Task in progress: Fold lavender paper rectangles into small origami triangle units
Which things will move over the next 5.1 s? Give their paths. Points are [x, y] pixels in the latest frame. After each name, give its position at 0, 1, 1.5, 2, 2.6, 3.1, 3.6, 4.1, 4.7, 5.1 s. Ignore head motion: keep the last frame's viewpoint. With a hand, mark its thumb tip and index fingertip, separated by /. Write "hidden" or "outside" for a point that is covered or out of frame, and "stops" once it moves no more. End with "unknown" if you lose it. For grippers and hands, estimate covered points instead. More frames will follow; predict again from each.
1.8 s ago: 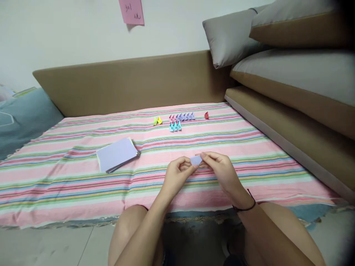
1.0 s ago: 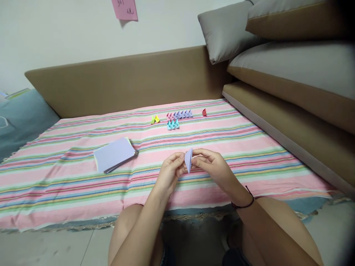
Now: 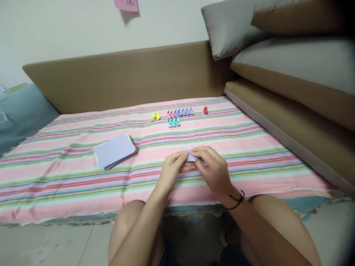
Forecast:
lavender folded origami paper: [191, 157] [185, 153] [183, 153] [183, 153] [183, 156] [186, 154] [189, 157] [194, 161] stops
left hand: [191, 153]/[195, 153] [186, 152]/[189, 151] [186, 151]/[189, 151] [186, 151]/[188, 152] [184, 150]/[185, 156] [186, 152]/[188, 154] [192, 161]/[189, 158] [199, 165]/[192, 161] [195, 157]/[195, 157] [193, 158]/[197, 154]
right hand: [200, 157]/[189, 156] [188, 156]/[187, 163] [187, 158]/[186, 164] [189, 157]/[187, 166] [186, 159]/[186, 168] [189, 157]/[188, 168] [192, 158]/[191, 158] [196, 155]/[195, 156] [196, 156]/[195, 155] [199, 158]/[198, 157]

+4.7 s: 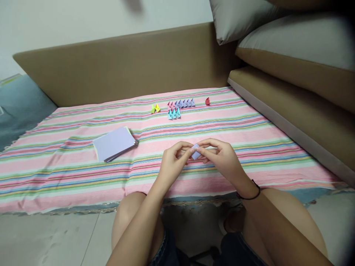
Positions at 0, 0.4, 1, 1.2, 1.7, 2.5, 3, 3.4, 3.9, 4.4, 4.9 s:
lavender folded origami paper: [196, 151] [196, 152] [196, 156] [196, 155] [196, 155] [195, 158] [194, 159] [196, 156] [198, 152] [198, 154] [201, 160]
left hand: [196, 149]/[195, 149] [194, 150]/[198, 146] [202, 158]/[202, 151] [200, 158]/[203, 150] [201, 160]/[198, 152] [197, 162]/[198, 155] [195, 162]/[197, 157] [200, 161]/[198, 156] [199, 159]/[190, 156] [195, 159]/[196, 154] [198, 163]/[199, 165]
right hand: [197, 148]/[195, 147] [199, 150]/[198, 149] [201, 153]/[201, 153] [202, 153]/[202, 153] [201, 153]/[200, 154] [200, 157]/[198, 155] [201, 157]/[195, 155] [201, 153]/[199, 153] [206, 148]/[204, 146] [199, 159]/[196, 153] [203, 155]/[200, 161]

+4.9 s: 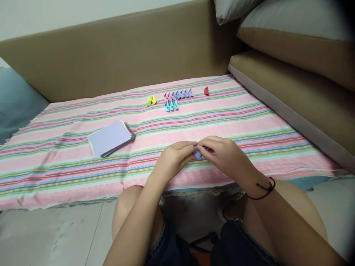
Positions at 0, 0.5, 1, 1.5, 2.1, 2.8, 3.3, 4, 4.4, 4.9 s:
lavender folded origami paper: [198, 153] [197, 148] [198, 145] [197, 146] [191, 143] [196, 139] [192, 140] [192, 146] [193, 143] [195, 147]
left hand: [196, 156]/[196, 158] [196, 154]/[194, 155] [193, 150]/[191, 151] [197, 148]/[191, 139] [192, 141]/[191, 143] [199, 145]/[194, 139] [192, 141]/[189, 140] [196, 148]/[193, 141] [193, 146]/[191, 140] [194, 144]/[194, 142]
right hand: [201, 148]/[198, 153] [201, 147]/[197, 151] [205, 150]/[208, 151] [200, 148]/[203, 148] [196, 144]/[195, 144] [198, 142]/[195, 141] [192, 147]/[194, 143] [197, 145]/[196, 148] stops

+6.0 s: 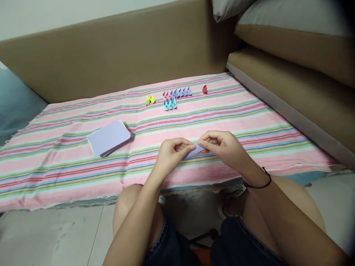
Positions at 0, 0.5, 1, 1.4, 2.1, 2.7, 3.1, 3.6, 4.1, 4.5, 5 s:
lavender folded origami paper: [196, 149] [195, 147] [197, 142] [197, 143] [196, 145] [196, 147] [195, 144] [196, 143] [196, 142] [195, 140] [200, 143]
left hand: [197, 147]/[195, 149] [196, 145]/[195, 147] [197, 148]/[193, 145] [196, 147]/[192, 145] [183, 139]/[190, 135] [196, 146]/[192, 147] [197, 147]/[194, 148] [200, 151]/[197, 141] [194, 141]/[200, 140] [195, 141]/[199, 142] [200, 148]/[198, 139]
right hand: [198, 142]/[199, 146] [198, 141]/[197, 144] [199, 138]/[198, 141] [199, 141]/[199, 144] [199, 141]/[198, 143] [195, 141]/[197, 143] [196, 141]/[197, 141] [199, 134]/[196, 133] [199, 136]/[195, 132] [201, 131]/[195, 138] [199, 133]/[191, 138]

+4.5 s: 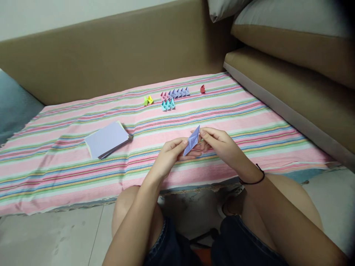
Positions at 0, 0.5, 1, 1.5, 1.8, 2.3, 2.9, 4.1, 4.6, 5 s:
left hand: [192, 141]/[197, 142] [198, 148]/[196, 139] [194, 143]/[190, 130] [193, 142]/[191, 133] [190, 145]/[191, 131] [190, 144]/[194, 130] [191, 147]/[196, 131] [193, 146]/[195, 130] [193, 142]/[197, 133] [188, 140]/[188, 140]
right hand: [199, 131]/[193, 138] [197, 133]/[189, 138] [199, 134]/[190, 130] [193, 143]/[188, 143] [194, 142]/[193, 146] [192, 143]/[192, 139] [192, 145]/[192, 142] [195, 141]/[193, 140] [197, 142]/[198, 135] [193, 141]/[188, 136]

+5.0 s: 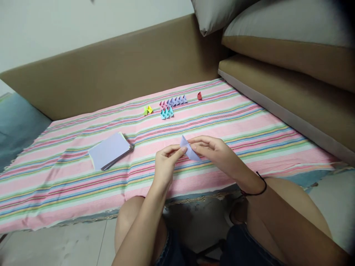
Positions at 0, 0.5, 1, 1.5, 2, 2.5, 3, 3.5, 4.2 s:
left hand: [187, 149]/[187, 148] [191, 154]/[188, 152] [190, 155]/[188, 152] [189, 152]/[188, 148] [189, 151]/[188, 151] [189, 148]/[190, 149] [189, 151]/[190, 146] [194, 160]/[194, 145] [191, 153]/[193, 145]
right hand: [191, 150]/[187, 145] [194, 153]/[191, 155] [191, 155]/[190, 154] [199, 148]/[193, 150] [194, 151]/[193, 142] [194, 144]/[192, 139] [196, 148]/[191, 138] [194, 150]/[190, 141] [193, 149]/[192, 146]

